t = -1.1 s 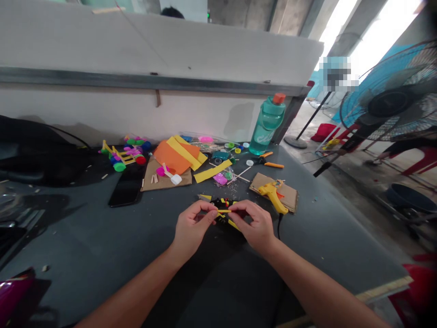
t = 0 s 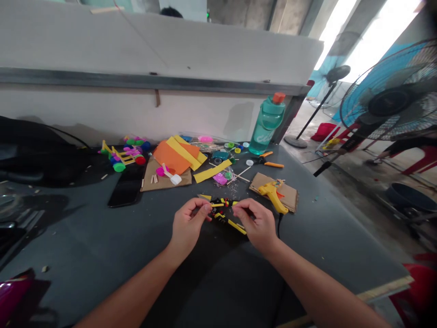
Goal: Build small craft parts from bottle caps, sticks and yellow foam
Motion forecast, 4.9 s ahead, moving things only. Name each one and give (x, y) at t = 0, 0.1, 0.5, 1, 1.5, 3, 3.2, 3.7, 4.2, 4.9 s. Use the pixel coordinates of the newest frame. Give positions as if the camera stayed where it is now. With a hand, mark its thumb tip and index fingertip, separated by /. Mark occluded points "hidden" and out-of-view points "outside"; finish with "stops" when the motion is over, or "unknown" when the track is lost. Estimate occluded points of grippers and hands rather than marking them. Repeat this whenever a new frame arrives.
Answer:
small yellow foam piece: (217, 205) (215, 204) (215, 205) (221, 215) (220, 209) (212, 200) (205, 197) stops
yellow hot glue gun: (272, 194) (272, 194) (272, 194) (272, 194) (272, 194) (272, 194) (269, 190) (253, 191) (224, 209) (227, 209)
left hand: (211, 205)/(211, 207) (209, 203)/(208, 205) (208, 203)/(210, 208) (216, 212)/(216, 209) (221, 211)/(222, 213) (213, 205)/(213, 206) (207, 200)/(207, 201) stops
right hand: (237, 208)/(235, 213) (247, 202)/(244, 212) (250, 195)/(250, 203) (226, 213)/(226, 220) (222, 217)/(220, 225) (251, 193)/(259, 189) (263, 196)/(279, 190) (253, 197)/(246, 198) (231, 215)/(224, 222) (231, 215)/(224, 221)

